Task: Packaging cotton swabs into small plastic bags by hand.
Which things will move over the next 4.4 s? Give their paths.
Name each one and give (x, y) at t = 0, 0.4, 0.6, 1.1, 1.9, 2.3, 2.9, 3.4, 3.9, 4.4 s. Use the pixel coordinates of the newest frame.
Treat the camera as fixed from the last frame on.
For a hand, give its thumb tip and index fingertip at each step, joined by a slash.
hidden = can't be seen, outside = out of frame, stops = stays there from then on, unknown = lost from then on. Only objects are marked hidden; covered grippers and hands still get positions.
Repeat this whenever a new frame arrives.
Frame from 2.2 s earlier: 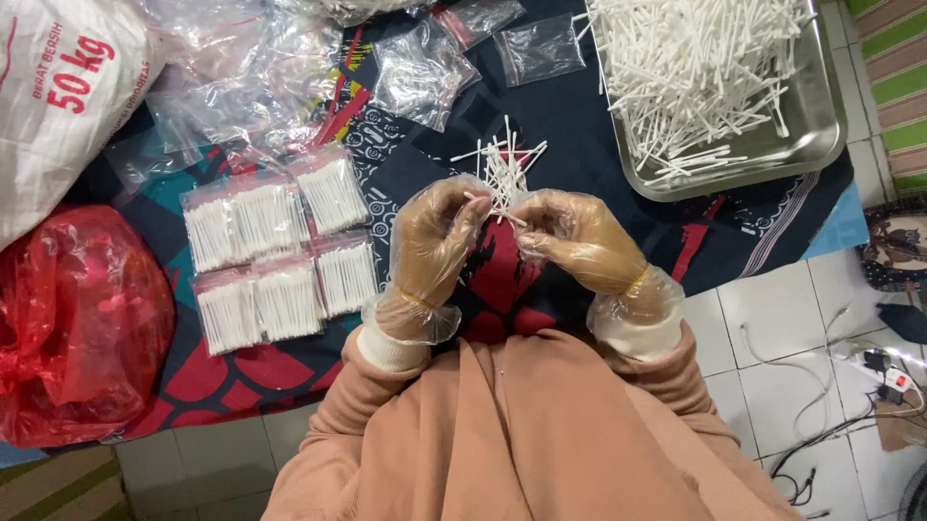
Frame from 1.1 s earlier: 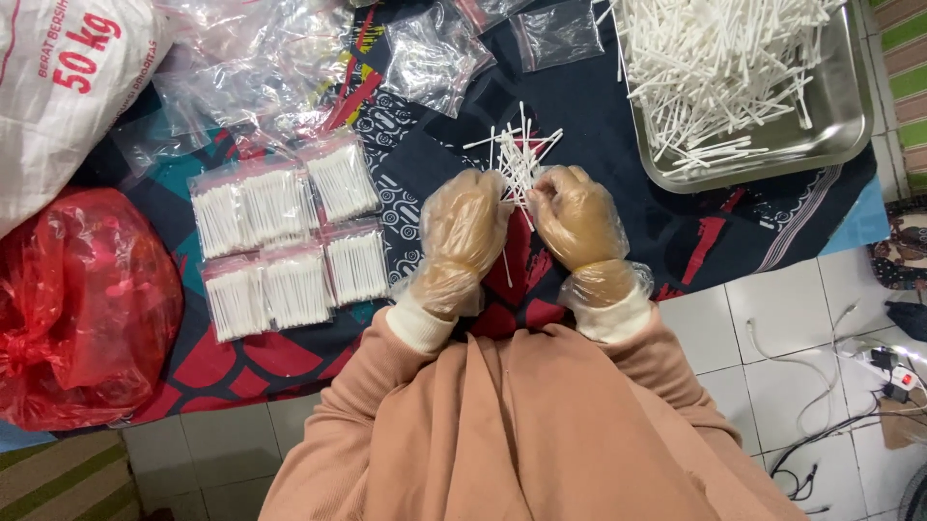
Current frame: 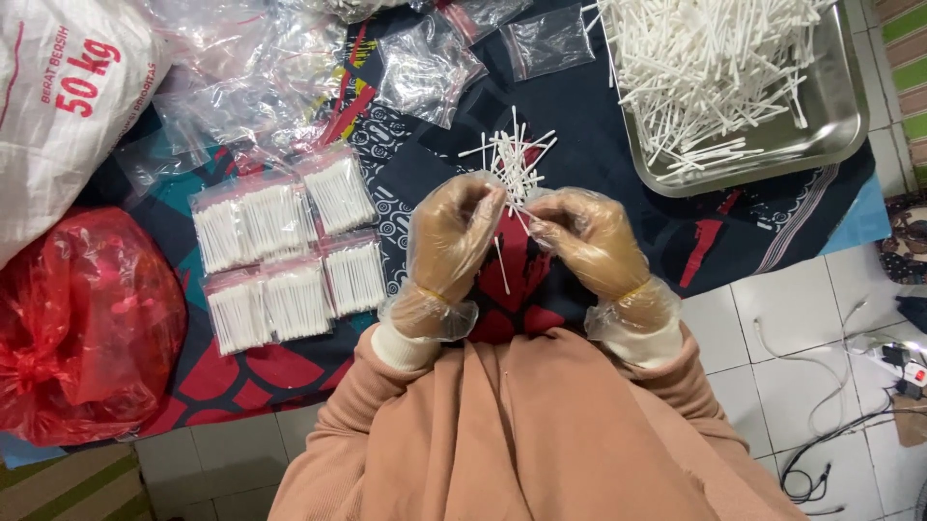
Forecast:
white cotton swab: (519, 216) (530, 202) (530, 205) (513, 238) (499, 260) stops
white cotton swab: hidden hidden hidden hidden (535, 202) (518, 210) (484, 250) (485, 269) stops
left hand: (505, 192)/(501, 203) (496, 197)/(496, 204) (500, 200)/(496, 202) (509, 217)/(500, 220) (509, 223)/(500, 230) (504, 208)/(505, 209) (488, 254)/(473, 262) (497, 217)/(481, 181) (507, 255)/(503, 256) (501, 220)/(493, 210)
right hand: (530, 228)/(526, 219) (547, 208)/(557, 190) (542, 220)/(557, 203) (520, 238)/(519, 228) (553, 201)/(552, 204) (536, 227)/(535, 231) (512, 242)/(515, 235) (527, 240)/(524, 234) (506, 238)/(504, 227) (527, 213)/(523, 206)

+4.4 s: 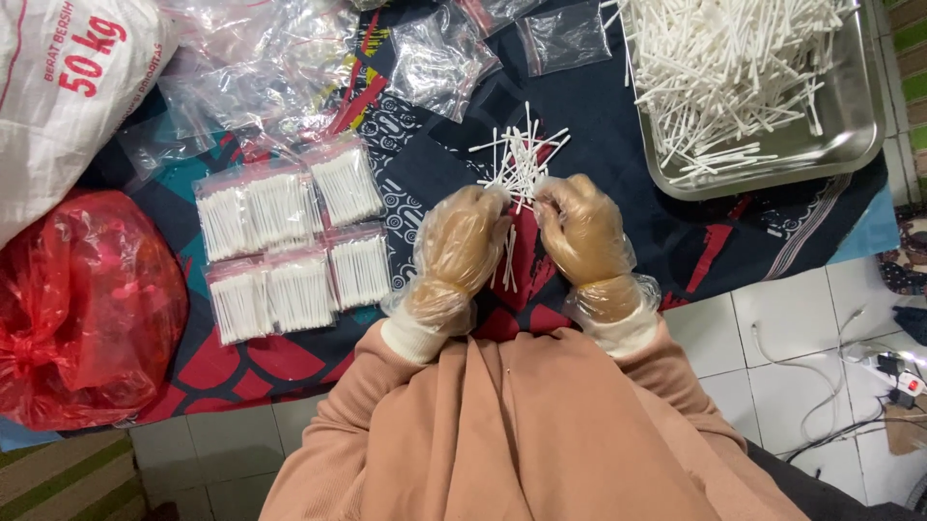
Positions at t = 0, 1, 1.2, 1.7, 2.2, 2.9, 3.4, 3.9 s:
white cotton swab: (524, 204) (522, 189) (527, 193) (496, 244) hidden hidden hidden hidden
white cotton swab: hidden hidden hidden hidden hidden (528, 208) (518, 237) (530, 217)
left hand: (512, 217)/(504, 206) (521, 194)/(512, 183) (534, 192)/(524, 197) (496, 254)/(478, 261) (548, 235)/(526, 226) (524, 212)/(523, 207) (520, 215)/(519, 216) (517, 230)/(510, 228)
right hand: (538, 210)/(534, 204) (531, 194)/(533, 194) (526, 196)/(529, 196) (557, 226)/(555, 226) (572, 202)/(571, 179) (543, 218)/(548, 224) (520, 258)/(520, 251) (546, 210)/(552, 203)

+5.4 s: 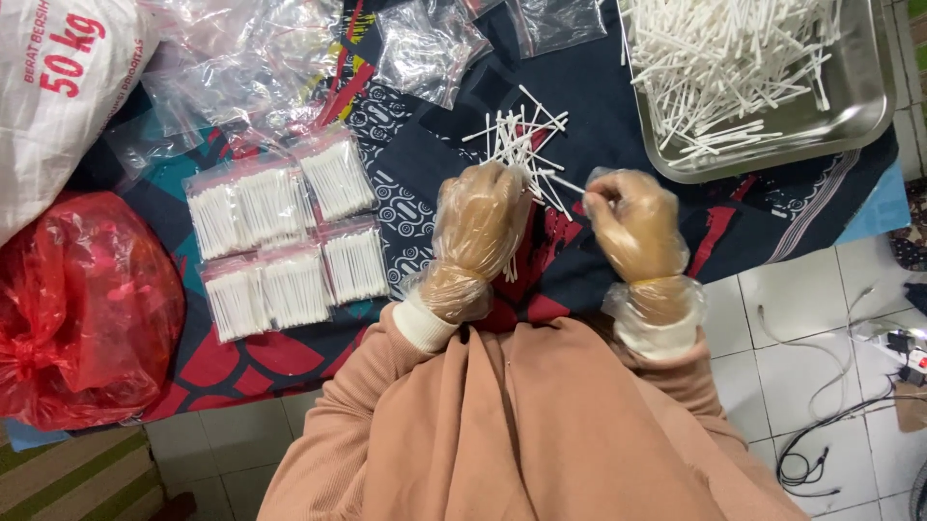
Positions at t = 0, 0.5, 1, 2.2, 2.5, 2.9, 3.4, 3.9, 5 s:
white cotton swab: (569, 185) (534, 211) (517, 251) hidden hidden hidden hidden hidden hidden
white cotton swab: hidden hidden hidden (535, 203) (523, 211) (513, 210) (505, 214) (503, 225) hidden
left hand: (532, 197)/(519, 187) (538, 242)/(529, 237) (516, 208)/(498, 209) (530, 232)/(522, 225) (521, 233)/(514, 237) (509, 210)/(504, 208) (511, 212)/(499, 216) (498, 218)/(494, 221) (492, 179)/(483, 184)
right hand: (586, 198)/(589, 196) (537, 213)/(539, 209) (542, 192)/(541, 186) (540, 188)/(553, 170) (542, 185)/(548, 179) (524, 212)/(537, 202) (533, 221)/(542, 207) (506, 223)/(505, 219) (525, 173)/(517, 167)

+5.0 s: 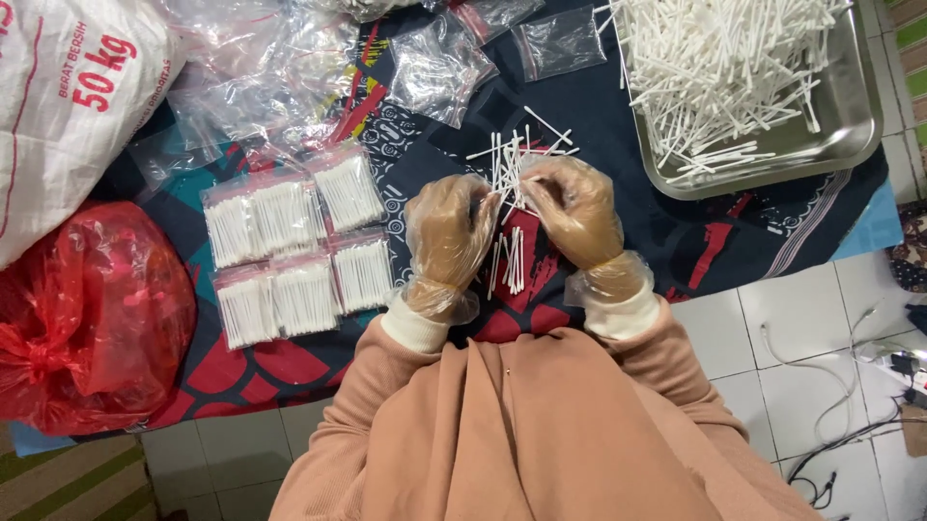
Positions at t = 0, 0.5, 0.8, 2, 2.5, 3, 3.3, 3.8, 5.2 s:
white cotton swab: (519, 207) (513, 218) (498, 258) hidden hidden hidden hidden hidden hidden
white cotton swab: hidden hidden (558, 215) (539, 241) (506, 243) hidden hidden hidden hidden
white cotton swab: hidden hidden hidden hidden hidden (535, 199) (541, 200) (551, 216) hidden
left hand: (497, 193)/(488, 197) (502, 215)/(498, 219) (496, 235)/(485, 247) (531, 254)/(530, 247) (509, 263)/(490, 262) (532, 184)/(522, 167) (524, 190)/(523, 176) (539, 223)/(529, 229) (535, 217)/(517, 214)
right hand: (528, 188)/(521, 182) (521, 226)/(525, 226) (566, 207)/(566, 204) (554, 234)/(554, 229) (506, 241)/(507, 233) (547, 217)/(551, 205) (548, 216)/(555, 214) (560, 208)/(574, 203) (557, 232)/(564, 236)

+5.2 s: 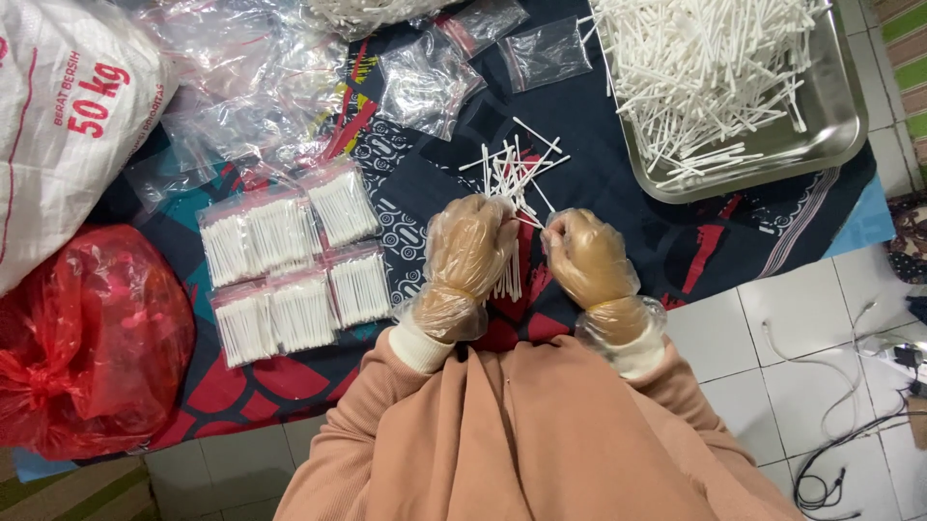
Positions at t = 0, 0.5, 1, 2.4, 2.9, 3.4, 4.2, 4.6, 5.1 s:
white cotton swab: (529, 221) (518, 241) (487, 264) hidden hidden hidden hidden hidden hidden
white cotton swab: (540, 194) (540, 194) (536, 189) (513, 246) hidden hidden hidden hidden hidden
white cotton swab: hidden hidden hidden hidden (501, 216) (499, 212) (511, 221) (513, 232) hidden
left hand: (523, 223)/(505, 221) (507, 248)/(497, 257) (489, 267)/(465, 276) (502, 254)/(499, 259) (489, 239)/(471, 249) (487, 217)/(472, 191) (503, 228)/(499, 233) (495, 243)/(498, 251) (513, 206)/(496, 213)
right hand: (546, 237)/(553, 240) (529, 244)/(531, 243) (543, 211)/(554, 208) (524, 249)/(526, 237) (522, 222)/(519, 211) (524, 221)/(521, 216) (523, 213)/(528, 205) (520, 216)/(529, 213) (531, 200)/(535, 171)

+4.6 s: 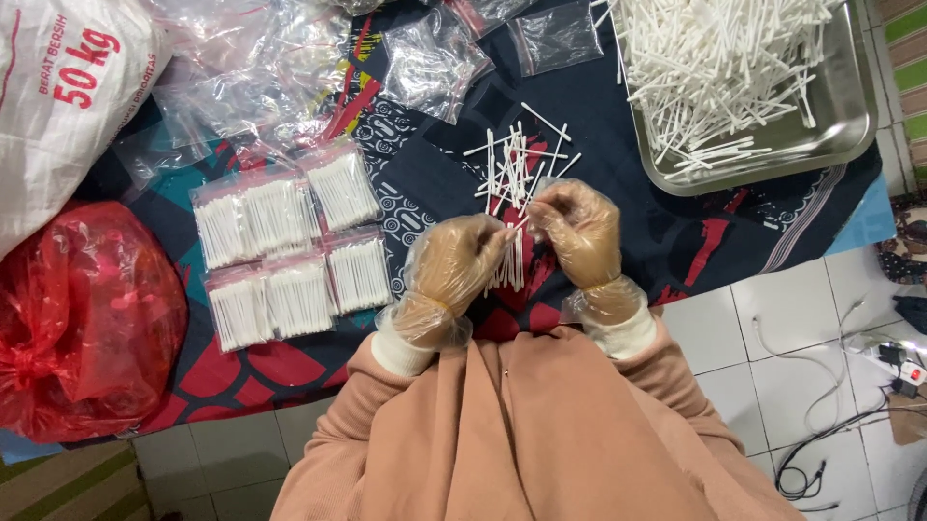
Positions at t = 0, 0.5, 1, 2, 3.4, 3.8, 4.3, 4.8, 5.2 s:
white cotton swab: hidden hidden hidden (517, 218) (504, 239) (503, 254) hidden hidden hidden
white cotton swab: hidden hidden hidden hidden hidden (506, 199) (525, 216) (498, 240) (491, 254)
left hand: (502, 233)/(504, 242) (521, 196)/(503, 202) (529, 199)/(520, 208) (517, 204)/(517, 202) (489, 204)/(475, 214) (477, 207)/(463, 222) (509, 228)/(500, 236) (496, 220)/(492, 226) (493, 257)/(474, 269)
right hand: (528, 206)/(538, 204) (539, 190)/(545, 160) (550, 181)/(554, 165) (523, 232)/(523, 230) (512, 215)/(512, 210) (524, 206)/(523, 202) (539, 197)/(543, 197) (507, 241)/(517, 234) (519, 229)/(515, 222)

